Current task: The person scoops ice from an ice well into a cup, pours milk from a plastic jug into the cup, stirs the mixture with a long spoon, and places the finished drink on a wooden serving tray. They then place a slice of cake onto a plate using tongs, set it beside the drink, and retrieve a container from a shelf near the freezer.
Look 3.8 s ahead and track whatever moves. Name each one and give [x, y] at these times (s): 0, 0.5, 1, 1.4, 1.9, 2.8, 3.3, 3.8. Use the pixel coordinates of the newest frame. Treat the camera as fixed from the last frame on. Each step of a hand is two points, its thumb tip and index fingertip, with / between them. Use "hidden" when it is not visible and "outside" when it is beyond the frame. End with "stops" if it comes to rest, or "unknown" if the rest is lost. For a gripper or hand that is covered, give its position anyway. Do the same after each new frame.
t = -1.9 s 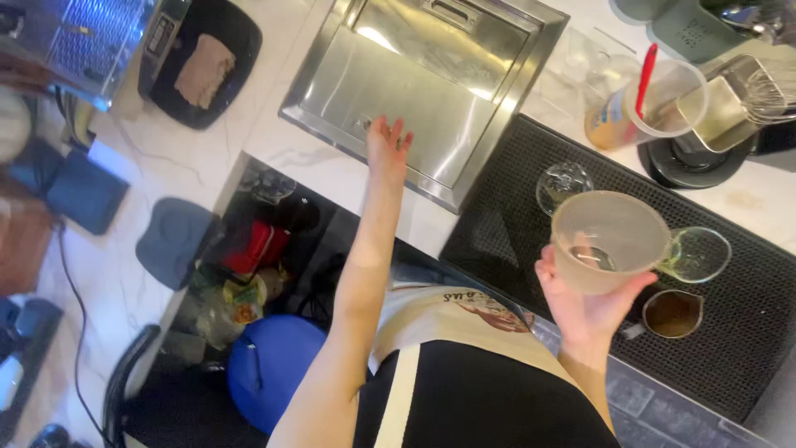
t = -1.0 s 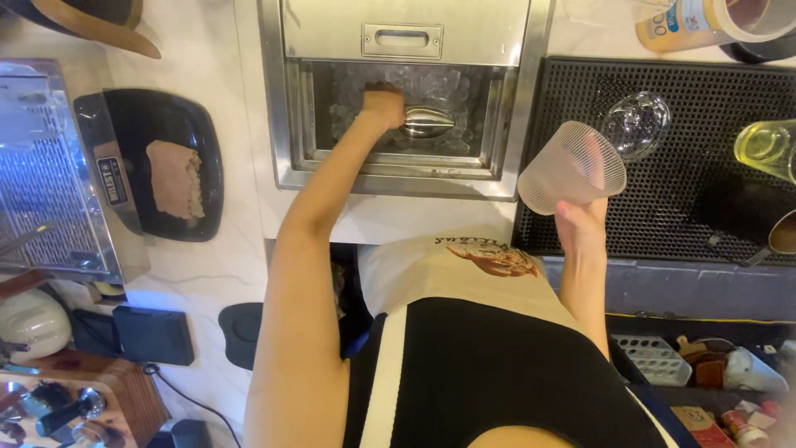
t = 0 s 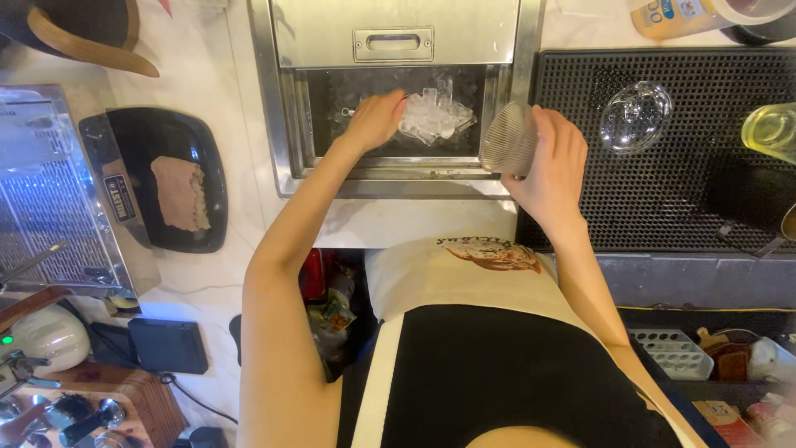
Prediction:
ribbed translucent plastic cup: [510, 139] [467, 136] [501, 137] [510, 147] [780, 276] outside outside outside
sliding steel ice well lid: [396, 29] [396, 29] [396, 29] [396, 29] outside [383, 116] stops
metal ice scoop: [429, 117] [418, 122] [425, 128] [411, 110] [441, 125] hidden hidden hidden
black metal pitcher: [771, 212] [771, 212] [771, 212] [771, 212] [771, 212] [771, 212] outside [767, 223]
left hand: [404, 105]/[401, 102] [385, 117]/[384, 114] [394, 117]/[390, 104] [372, 109]/[376, 84] [419, 85]/[410, 51] [757, 265]/[763, 246] [774, 258]/[773, 253] [725, 262]/[726, 259]
right hand: [510, 171]/[538, 107] [457, 160]/[495, 89] [452, 154]/[509, 91] [452, 153]/[513, 98] [537, 212]/[633, 185] outside outside outside

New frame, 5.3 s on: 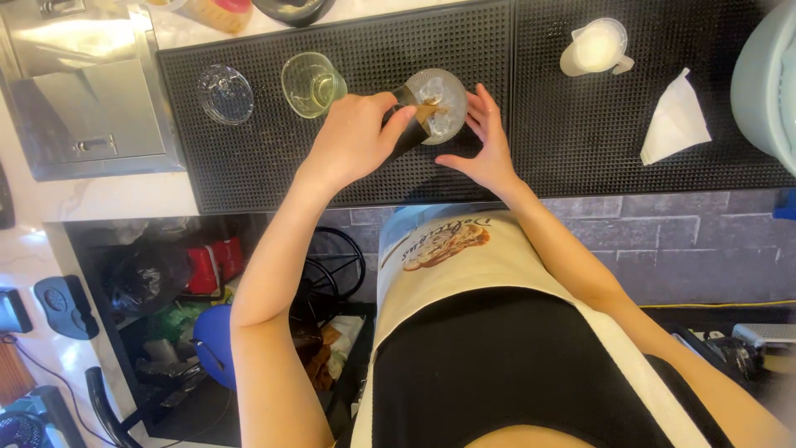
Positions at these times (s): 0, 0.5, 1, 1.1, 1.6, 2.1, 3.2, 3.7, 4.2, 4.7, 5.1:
black metal pitcher: [404, 122] [396, 100] [388, 81] [398, 83] [407, 87] [419, 88] [366, 138] [312, 157] [262, 138] stops
small plastic milk jug: [596, 47] [596, 47] [596, 47] [596, 47] [596, 47] [596, 47] [596, 47] [570, 71] [516, 104] [487, 112] [528, 91]
left hand: [411, 108]/[394, 119] [448, 94]/[425, 98] [447, 135]/[446, 129] [438, 147]/[434, 145] [416, 166]/[404, 168] [423, 168]/[410, 169] [339, 179]/[354, 181] [308, 197]/[318, 197] [280, 177]/[290, 180] [293, 190]/[273, 181] [291, 185]/[272, 176]
right hand: [437, 162]/[480, 86] [466, 141]/[511, 86] [507, 120]/[498, 100] [513, 117]/[498, 92] [477, 137]/[450, 104] [479, 154]/[498, 77] [621, 78]/[661, 40] [602, 94]/[606, 85] [550, 118]/[554, 114] [524, 116]/[524, 113] [562, 103]/[570, 98]

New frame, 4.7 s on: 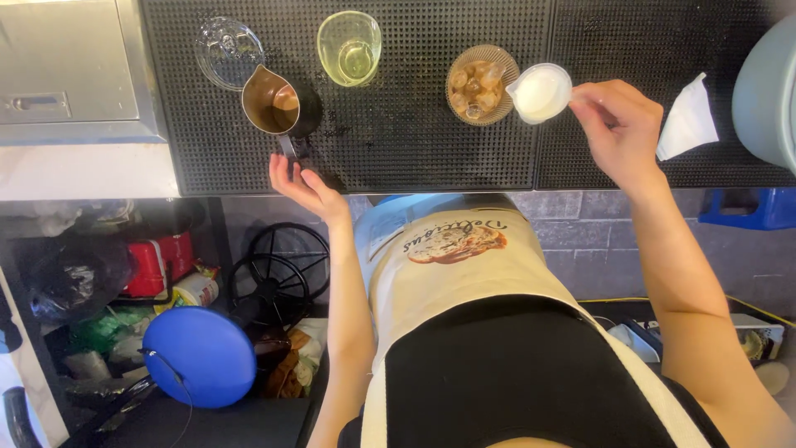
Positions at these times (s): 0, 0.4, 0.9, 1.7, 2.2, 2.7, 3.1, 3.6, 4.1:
small plastic milk jug: [541, 93] [576, 77] [552, 73] [555, 85] stops
left hand: [305, 168]/[281, 157] [302, 164]/[279, 153] [308, 159]/[277, 152] [431, 189]/[429, 183] [491, 364]/[519, 363] [462, 397]/[478, 407] [470, 397]/[483, 406] [459, 409]/[468, 421] outside
right hand: [573, 101]/[574, 98] [603, 93]/[611, 88] [572, 91]/[577, 88] [579, 155]/[624, 140] [504, 384]/[516, 401] [449, 394]/[451, 403] [436, 382]/[438, 389] outside outside

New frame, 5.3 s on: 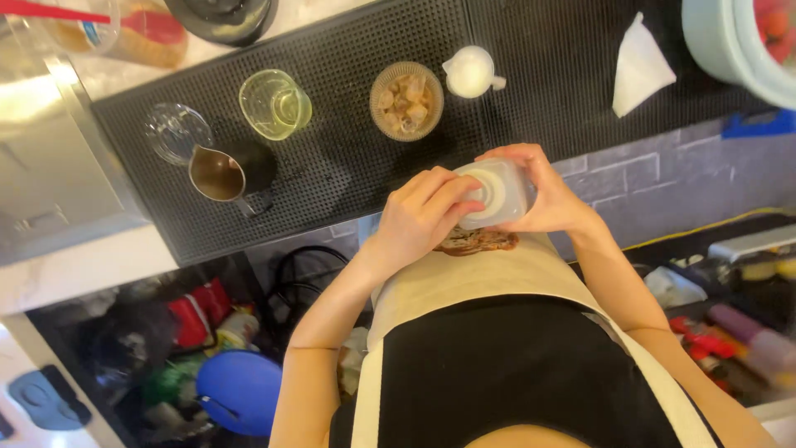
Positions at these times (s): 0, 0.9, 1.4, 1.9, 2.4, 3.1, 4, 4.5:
small plastic milk jug: [469, 72] [469, 72] [469, 72] [469, 72] [469, 72] [469, 72] [450, 116] [434, 119]
translucent squeeze bottle: [495, 193] [548, 128] [547, 124] [546, 122] [561, 83] [556, 43] stops
left hand: [476, 206]/[472, 185] [526, 167]/[530, 139] [519, 157]/[518, 118] [519, 154]/[513, 116] [537, 146]/[531, 107] [389, 171]/[376, 159] [362, 166]/[341, 148] [363, 166]/[343, 148]
right hand: [489, 231]/[499, 157] [556, 146]/[533, 90] [549, 123]/[530, 88] [544, 118]/[531, 92] [577, 133]/[588, 47] [507, 121]/[533, 85] [484, 112]/[488, 111] [471, 114]/[473, 112]

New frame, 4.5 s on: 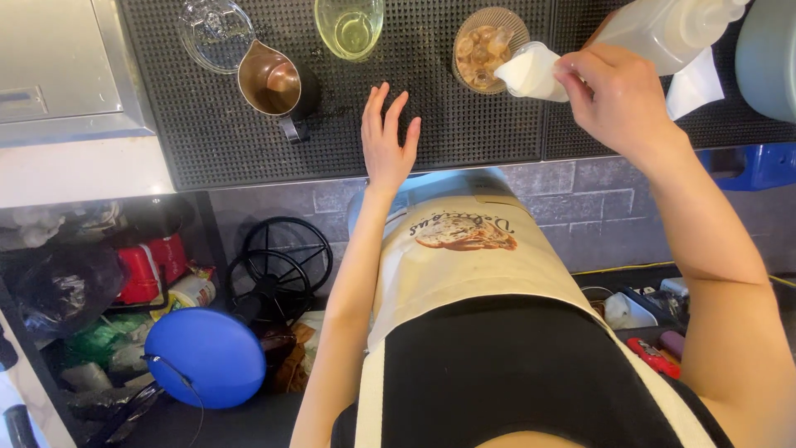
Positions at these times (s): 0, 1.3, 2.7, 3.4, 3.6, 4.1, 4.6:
small plastic milk jug: [534, 71] [510, 36] [560, 50] [562, 42] [563, 35] [548, 38] [514, 48]
right hand: [565, 77]/[568, 75] [540, 35]/[547, 36] [591, 50]/[600, 50] [594, 46]/[605, 45] [597, 38]/[605, 40] [571, 41]/[582, 37] [552, 61]/[542, 47]

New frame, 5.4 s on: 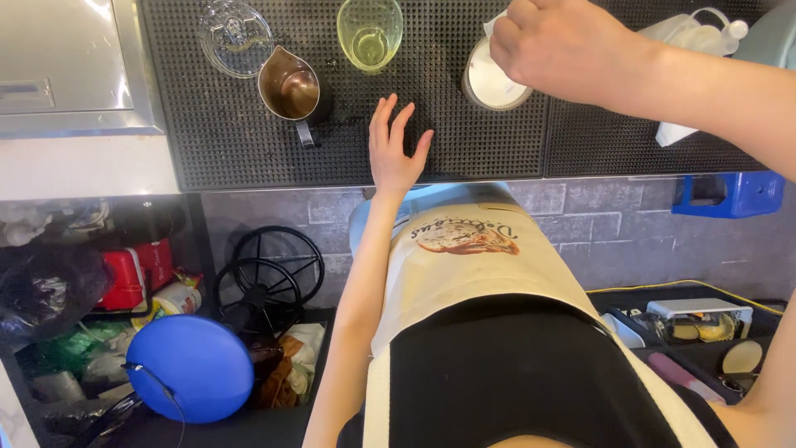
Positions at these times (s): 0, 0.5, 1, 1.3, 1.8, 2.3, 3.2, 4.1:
small plastic milk jug: [496, 27] [533, 25] [545, 36] [550, 41] [556, 37] [514, 27] [514, 27] [544, 25]
left hand: [429, 132]/[409, 105] [431, 133]/[412, 106] [431, 133]/[412, 106] [431, 133]/[413, 106] [431, 133]/[411, 106] [431, 133]/[411, 106] [430, 133]/[411, 106] [442, 84]/[454, 49]
right hand: [526, 52]/[525, 40] [562, 54]/[560, 42] [568, 61]/[574, 53] [568, 70]/[571, 62] [554, 85]/[553, 77] [541, 63]/[536, 55] [599, 73]/[538, 48] [532, 75]/[537, 69]

